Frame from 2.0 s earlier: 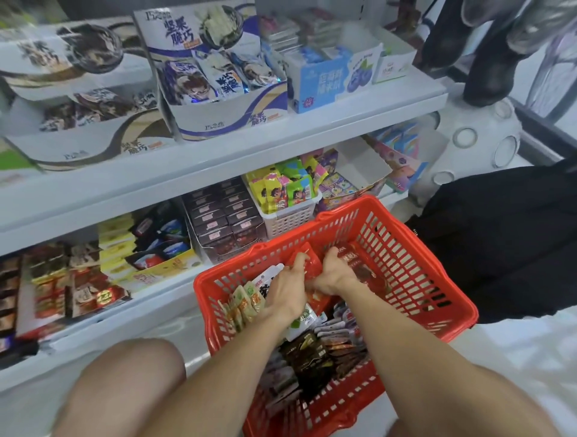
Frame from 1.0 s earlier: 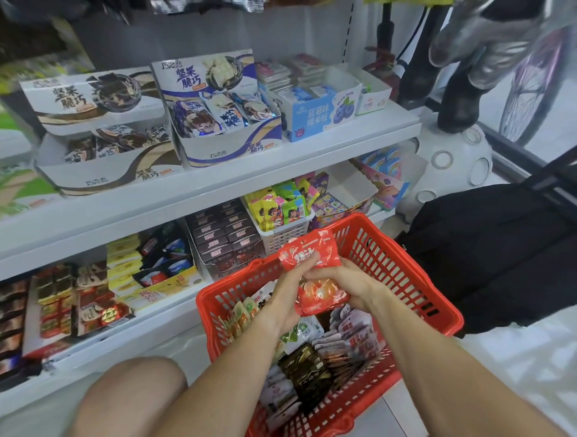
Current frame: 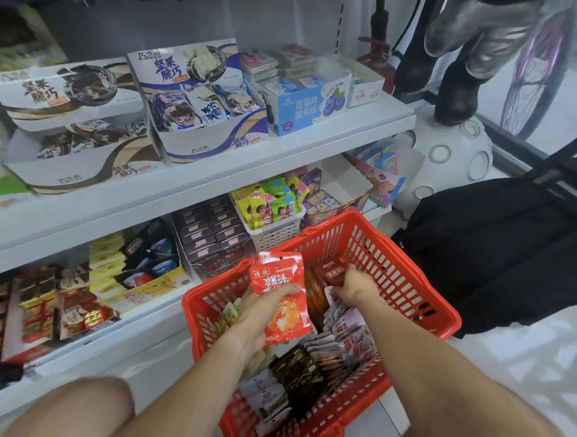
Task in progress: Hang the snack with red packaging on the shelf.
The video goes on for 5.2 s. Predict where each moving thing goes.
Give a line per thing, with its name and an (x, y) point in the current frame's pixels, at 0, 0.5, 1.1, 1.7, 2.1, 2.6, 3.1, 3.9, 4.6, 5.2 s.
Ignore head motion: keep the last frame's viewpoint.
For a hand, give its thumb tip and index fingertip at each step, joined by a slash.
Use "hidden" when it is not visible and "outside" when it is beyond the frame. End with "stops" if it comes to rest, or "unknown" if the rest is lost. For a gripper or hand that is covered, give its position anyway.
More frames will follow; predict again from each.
stack of red snack packets: (280, 297) (286, 297) (262, 256) hidden hidden hidden hidden hidden hidden hidden
dark red snack packet: (334, 272) (327, 265) (314, 197) hidden hidden hidden hidden hidden hidden hidden
left hand: (302, 287)/(287, 281) (311, 289)/(298, 286) (307, 229)/(282, 246) unknown
right hand: (332, 288)/(347, 271) (328, 265)/(330, 269) (300, 234)/(319, 217) unknown

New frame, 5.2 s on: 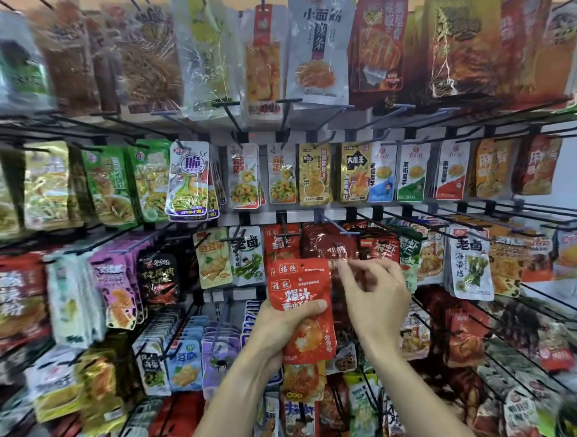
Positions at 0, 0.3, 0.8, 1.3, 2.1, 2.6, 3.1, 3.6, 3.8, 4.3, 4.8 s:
stack of red snack packets: (302, 311) (322, 348) (264, 352) (228, 320) (228, 307) (250, 316) (242, 317) (227, 315) (231, 315) (248, 318) (248, 316)
red snack packet: hidden hidden (317, 385) (273, 288) (273, 260) (263, 251) (263, 251) hidden hidden hidden hidden
red snack packet: hidden hidden hidden hidden hidden hidden (279, 300) (288, 279) (283, 270) (274, 251) (274, 251)
left hand: (327, 310)/(310, 296) (356, 353)/(336, 334) (300, 333)/(303, 338) (241, 304)/(247, 307) (242, 288)/(241, 290) (268, 304)/(263, 300) (260, 292)/(266, 299) (236, 294)/(234, 297) (241, 295)/(239, 296) (262, 299)/(256, 300) (262, 293)/(267, 300)
right hand: (341, 260)/(348, 261) (320, 326)/(338, 310) (308, 326)/(320, 312) (282, 252)/(305, 247) (276, 241)/(285, 247) (249, 281)/(278, 275) (277, 269)/(296, 258) (288, 252)/(301, 240) (280, 247)/(293, 237) (274, 265)/(284, 258) (285, 274)/(308, 268)

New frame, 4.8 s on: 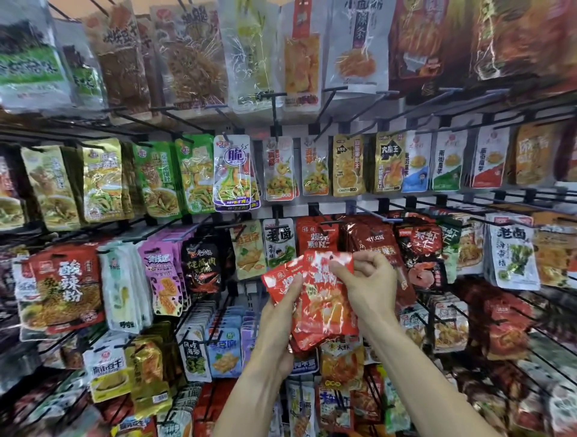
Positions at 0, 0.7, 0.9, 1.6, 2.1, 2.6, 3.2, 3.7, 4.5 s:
stack of red snack packets: (293, 302) (265, 302) (270, 301) (291, 306) (278, 311) (276, 308) (297, 311) (289, 310) (280, 312)
red snack packet: (328, 295) (319, 263) (313, 255) (319, 241) hidden hidden hidden hidden hidden
red snack packet: hidden hidden hidden (319, 302) (328, 265) (315, 253) (319, 241) hidden hidden
red snack packet: hidden hidden hidden hidden hidden hidden (313, 302) (328, 266) (317, 248)
left hand: (307, 279)/(309, 288) (266, 278)/(268, 286) (275, 278)/(274, 284) (305, 275)/(311, 291) (285, 283)/(277, 296) (282, 283)/(279, 289) (305, 277)/(307, 289) (289, 284)/(288, 289) (282, 285)/(275, 286)
right hand: (329, 261)/(350, 256) (321, 234)/(329, 226) (318, 232)/(325, 236) (316, 298)/(331, 271) (329, 260)/(336, 233) (311, 255)/(327, 225) (312, 307)/(328, 273) (328, 266)/(335, 234) (310, 273)/(323, 248)

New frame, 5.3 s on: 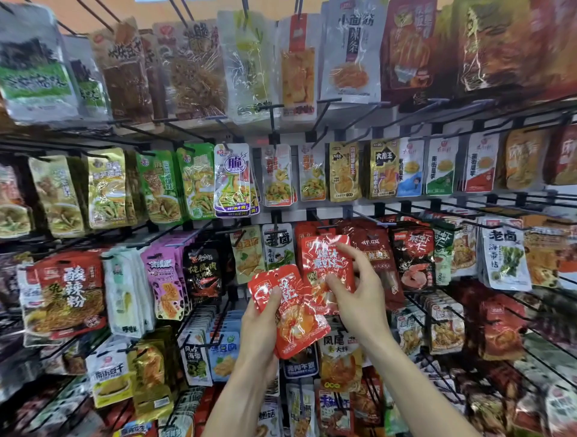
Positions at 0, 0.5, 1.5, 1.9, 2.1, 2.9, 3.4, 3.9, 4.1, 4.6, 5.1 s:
stack of red snack packets: (289, 311) (276, 312) (289, 311) (280, 310) (281, 310) (276, 307) (284, 294) (287, 292) (277, 291) (275, 290) (288, 291)
red snack packet: (327, 273) (322, 268) (315, 232) hidden hidden hidden hidden hidden hidden hidden hidden
red snack packet: hidden hidden (330, 278) (327, 272) (324, 269) (312, 257) (313, 238) hidden hidden hidden hidden
red snack packet: hidden hidden hidden hidden hidden hidden (317, 293) (322, 277) (323, 269) (318, 264) (315, 233)
left hand: (284, 289)/(284, 287) (271, 292)/(272, 289) (287, 281)/(275, 284) (276, 292)/(274, 285) (277, 292)/(276, 285) (275, 288)/(269, 281) (308, 282)/(297, 268) (295, 279)/(286, 264) (276, 283)/(268, 272) (273, 282)/(263, 268) (312, 285)/(298, 271)
right hand: (328, 273)/(336, 244) (323, 268)/(334, 235) (327, 278)/(337, 250) (319, 269)/(330, 235) (318, 265)/(331, 232) (311, 258)/(325, 232) (325, 273)/(339, 260) (330, 255)/(336, 241) (333, 248)/(338, 233) (326, 247)/(328, 233) (324, 257)/(340, 248)

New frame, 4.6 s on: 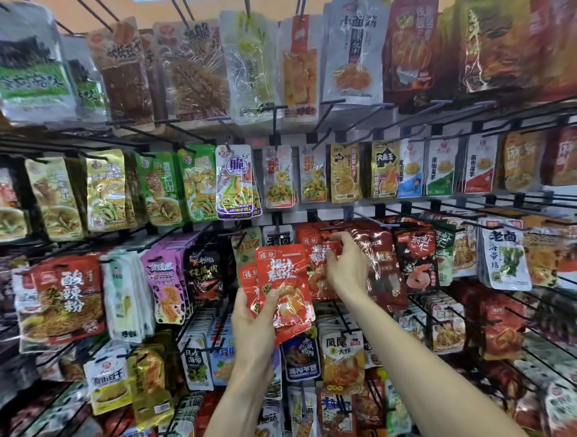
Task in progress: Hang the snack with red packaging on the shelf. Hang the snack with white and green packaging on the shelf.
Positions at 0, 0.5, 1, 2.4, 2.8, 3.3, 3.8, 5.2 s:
stack of red snack packets: (279, 293) (293, 294) (301, 282) (330, 271) (326, 264) (316, 257) (323, 257) (323, 257)
red snack packet: (321, 266) (319, 235) hidden hidden hidden hidden hidden hidden
red snack packet: hidden (324, 287) (330, 271) hidden hidden hidden hidden hidden
left hand: (278, 285)/(266, 271) (317, 288)/(302, 274) (322, 278)/(308, 263) (325, 257)/(316, 231) (326, 278)/(311, 236) (315, 271)/(305, 231) (385, 366)/(381, 330) outside
right hand: (329, 249)/(331, 234) (328, 259)/(344, 250) (337, 244)/(346, 232) (335, 248)/(340, 232) (333, 276)/(334, 245) (334, 281)/(329, 249) (398, 376)/(402, 350) outside

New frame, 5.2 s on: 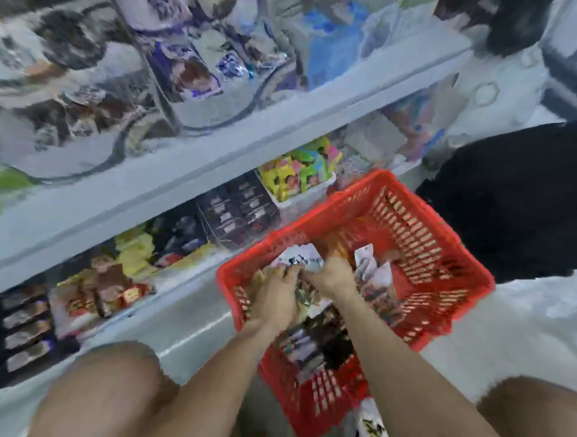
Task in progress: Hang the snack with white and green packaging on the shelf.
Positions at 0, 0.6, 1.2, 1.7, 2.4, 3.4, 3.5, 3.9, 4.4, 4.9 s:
stack of white and green snack packets: (303, 275) (290, 283) (335, 266) hidden hidden hidden hidden hidden hidden hidden
left hand: (282, 294)/(298, 263) (274, 295)/(276, 277) (302, 257)/(291, 253) unknown
right hand: (294, 270)/(318, 273) (277, 286)/(309, 261) (314, 263)/(338, 249) unknown

